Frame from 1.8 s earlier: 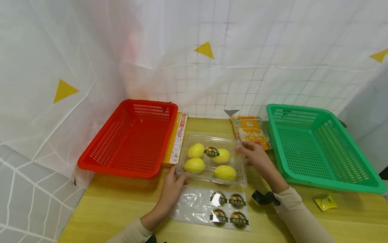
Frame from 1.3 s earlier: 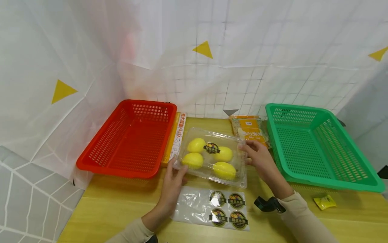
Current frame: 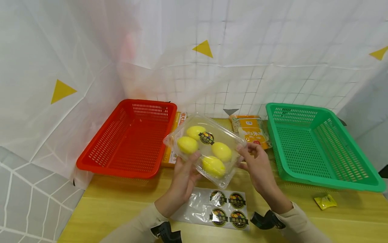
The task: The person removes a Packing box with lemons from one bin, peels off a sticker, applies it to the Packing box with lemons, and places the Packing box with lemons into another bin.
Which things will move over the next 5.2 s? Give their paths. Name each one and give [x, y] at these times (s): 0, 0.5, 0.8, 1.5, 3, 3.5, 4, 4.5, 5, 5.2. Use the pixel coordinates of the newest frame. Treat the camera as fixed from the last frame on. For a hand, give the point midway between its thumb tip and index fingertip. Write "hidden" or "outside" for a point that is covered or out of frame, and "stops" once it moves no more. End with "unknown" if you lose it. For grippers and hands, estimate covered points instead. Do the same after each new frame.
clear plastic box of lemons: [206, 148] [204, 145] [205, 143] [206, 142] [235, 139] [247, 135] [256, 132] [268, 129] [276, 127] [279, 126]
left hand: [199, 149] [197, 144] [198, 142] [198, 139] [222, 134] [235, 130] [245, 127] [258, 123] [264, 119] [266, 119]
right hand: [245, 145] [260, 145] [286, 148] [344, 167] unknown

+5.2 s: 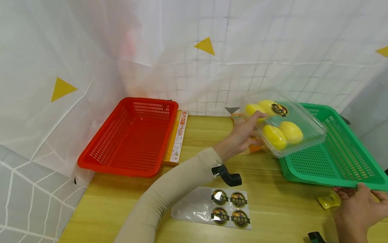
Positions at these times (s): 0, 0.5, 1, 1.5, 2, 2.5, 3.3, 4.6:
clear plastic box of lemons: [281, 124] [289, 123] [294, 122] [291, 125] [292, 125] [293, 125] [295, 124] [310, 124]
left hand: [269, 116] [272, 114] [278, 115] [274, 116] [276, 117] [276, 118] [277, 122] [294, 118]

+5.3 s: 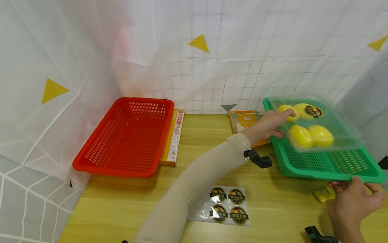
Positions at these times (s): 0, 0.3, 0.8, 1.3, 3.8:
clear plastic box of lemons: [314, 124] [316, 125] [316, 130] [315, 132] hidden
left hand: [300, 115] [303, 118] [304, 123] [306, 125] unknown

